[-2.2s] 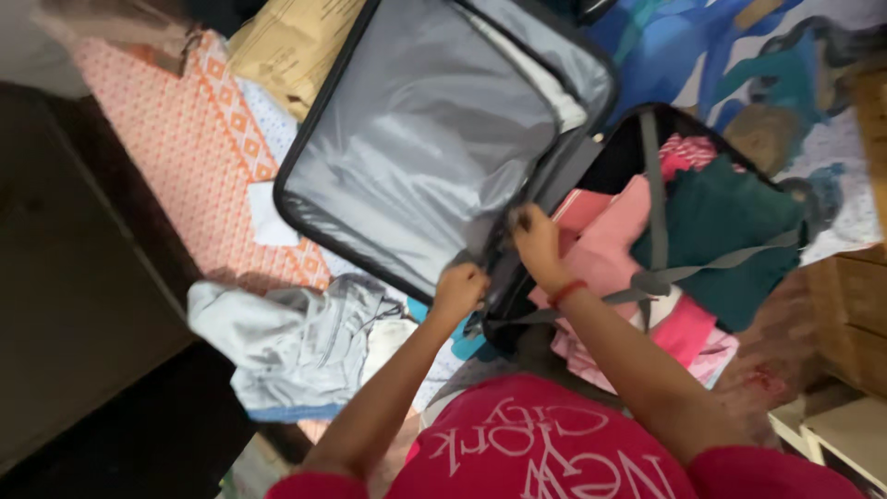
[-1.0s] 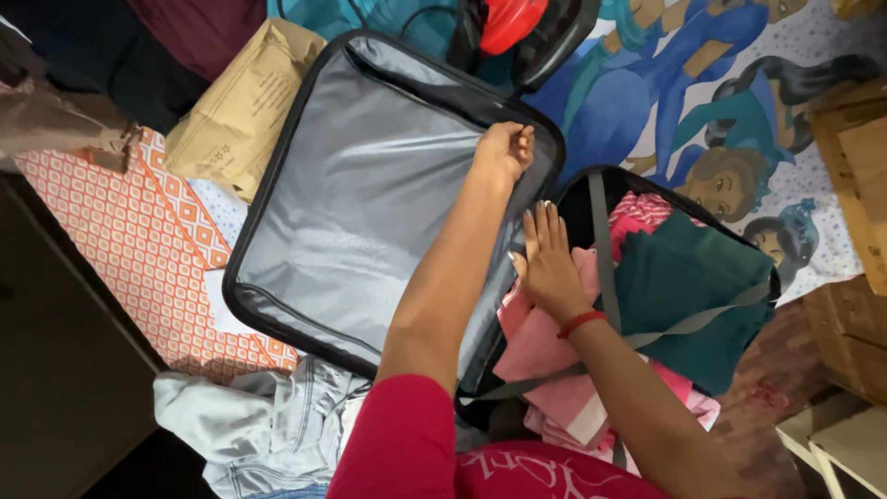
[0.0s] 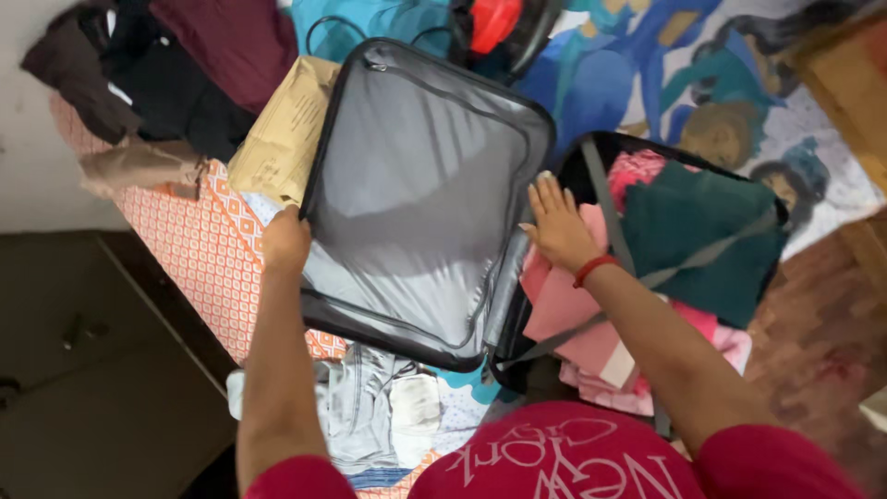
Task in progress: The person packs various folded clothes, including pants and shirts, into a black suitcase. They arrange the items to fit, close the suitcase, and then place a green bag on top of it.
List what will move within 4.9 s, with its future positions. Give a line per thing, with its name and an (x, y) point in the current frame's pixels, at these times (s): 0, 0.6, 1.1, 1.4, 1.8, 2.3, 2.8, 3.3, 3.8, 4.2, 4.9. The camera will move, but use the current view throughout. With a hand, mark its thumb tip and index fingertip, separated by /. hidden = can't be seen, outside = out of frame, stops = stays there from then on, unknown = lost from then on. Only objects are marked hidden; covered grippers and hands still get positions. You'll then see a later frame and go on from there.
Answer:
black hard-shell suitcase: (520, 243) (631, 314) (574, 297) (562, 259) (563, 274) (617, 279) (680, 282) (634, 300) (621, 331) (620, 329) (620, 324)
left hand: (307, 221)/(297, 220) (664, 426)/(641, 418) (528, 274)/(483, 234) (498, 243)/(459, 213) (480, 194)/(449, 198) (573, 188)/(515, 197) (803, 320)/(746, 267) (763, 311)/(748, 264) (714, 427)/(677, 388) (704, 412)/(674, 379) (476, 348)/(472, 331)
right hand: (525, 228)/(535, 187) (706, 311)/(710, 290) (720, 397)/(704, 385) (698, 366)/(681, 361) (669, 347)/(655, 346) (681, 351)/(668, 331) (855, 331)/(856, 308) (755, 305)/(747, 260) (708, 339)/(720, 302) (670, 336)/(684, 291) (674, 356)/(673, 319)

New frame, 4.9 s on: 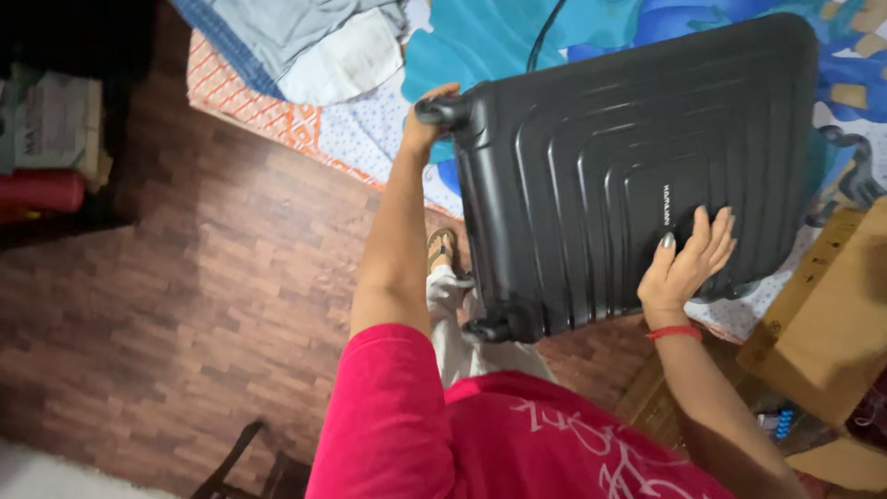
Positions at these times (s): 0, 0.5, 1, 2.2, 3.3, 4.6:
black hard-shell suitcase: (631, 187) (617, 180) (621, 173) (609, 194) (679, 205) (640, 167)
left hand: (449, 107)/(457, 91) (457, 104)/(477, 93) (426, 156)/(430, 148) (424, 226)/(429, 217) (470, 270)/(480, 253) (658, 288)/(667, 271)
right hand: (665, 234)/(701, 207) (658, 228)/(694, 200) (657, 222)/(696, 192) (659, 227)/(697, 189) (592, 278)/(611, 224) (590, 250)/(606, 206)

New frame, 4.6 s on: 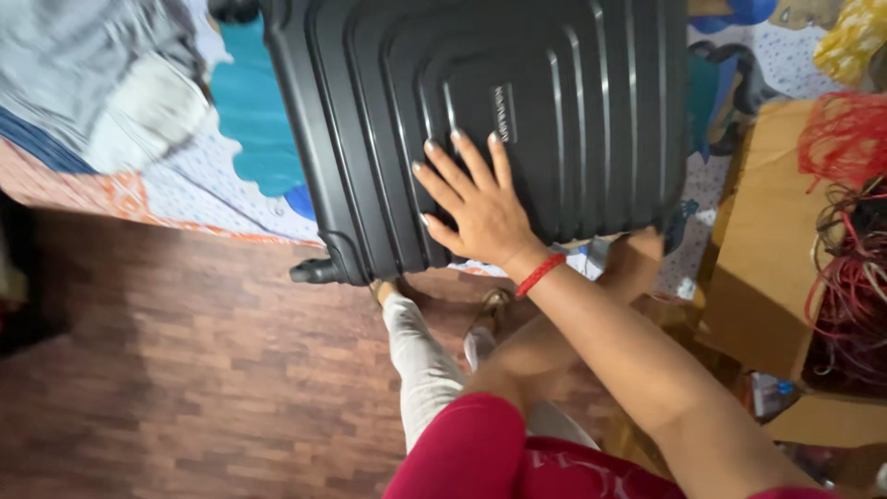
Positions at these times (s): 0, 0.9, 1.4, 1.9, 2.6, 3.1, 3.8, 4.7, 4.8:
black hard-shell suitcase: (485, 118) (468, 81) (508, 103) (529, 82) (530, 100) (534, 107) (540, 111) (545, 112) (545, 116)
left hand: (573, 240)/(576, 219) (650, 33)/outside (683, 44)/outside (707, 44)/outside (708, 48)/outside (711, 52)/outside (717, 54)/outside stops
right hand: (425, 217)/(419, 165) (630, 78)/(669, 46) outside outside outside outside outside outside outside

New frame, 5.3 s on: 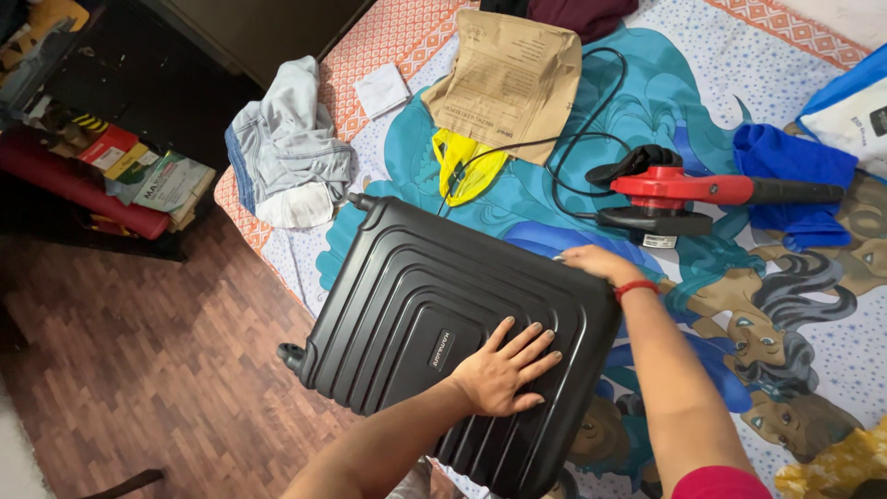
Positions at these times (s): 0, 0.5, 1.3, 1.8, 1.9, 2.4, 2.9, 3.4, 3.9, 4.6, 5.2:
black hard-shell suitcase: (455, 347) (454, 349) (459, 347) (479, 329) (481, 327) (472, 349) (467, 362) (457, 363) (451, 360) (451, 342) (439, 327)
left hand: (540, 401)/(555, 354) (536, 402)/(551, 354) (530, 408)/(545, 358) (539, 401)/(553, 352) (537, 399)/(552, 350) (512, 429)/(530, 377) (513, 427)/(532, 376) (519, 427)/(541, 379) (520, 424)/(542, 377) (527, 430)/(551, 382) (525, 456)/(551, 404)
right hand: (565, 264)/(557, 263) (555, 265)/(553, 268) (558, 269)/(555, 272) (566, 273)/(573, 273) (566, 269)/(573, 269) (577, 283)/(585, 276) (570, 284)/(567, 292) (570, 294)/(574, 300) (574, 296)/(584, 297) (630, 363)/(635, 368) outside/(539, 498)

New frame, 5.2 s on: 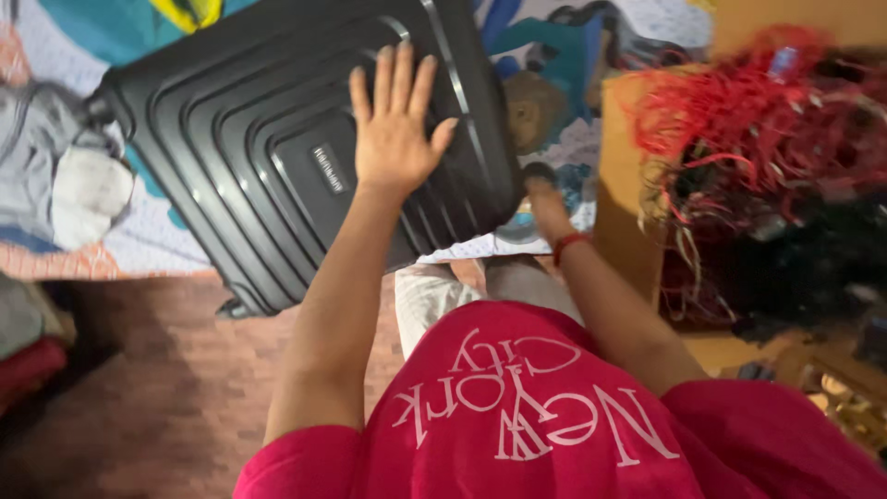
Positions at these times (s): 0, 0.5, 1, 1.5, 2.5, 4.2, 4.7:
black hard-shell suitcase: (312, 146) (325, 160) (315, 169) (363, 144) stops
green duffel bag: outside outside outside outside hidden (210, 240) (319, 137)
left hand: (454, 122)/(426, 58) (457, 139)/(431, 80) (453, 146)/(424, 92) (457, 135)/(430, 80) (428, 66)/(392, 14) outside unknown
right hand: (525, 175)/(523, 177) (574, 178)/(565, 189) outside outside unknown

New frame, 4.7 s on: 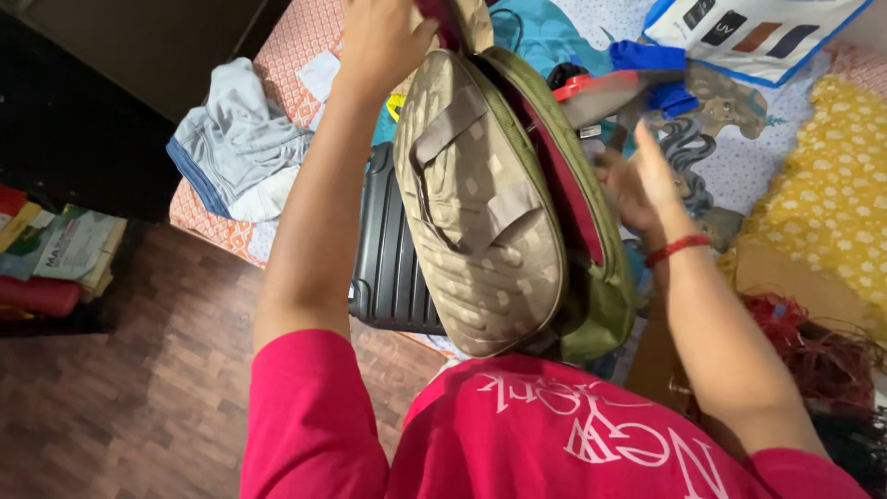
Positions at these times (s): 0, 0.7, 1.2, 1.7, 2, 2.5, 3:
green duffel bag: (510, 208) (528, 232) (534, 218) (495, 222) (477, 262) (456, 260) (453, 235)
right hand: (630, 140)/(584, 150) (584, 249)/(587, 202) (615, 213)/(621, 189) (579, 109)/(581, 81) (451, 192)/(439, 119) (465, 149)/(476, 141) (480, 160)/(486, 132)

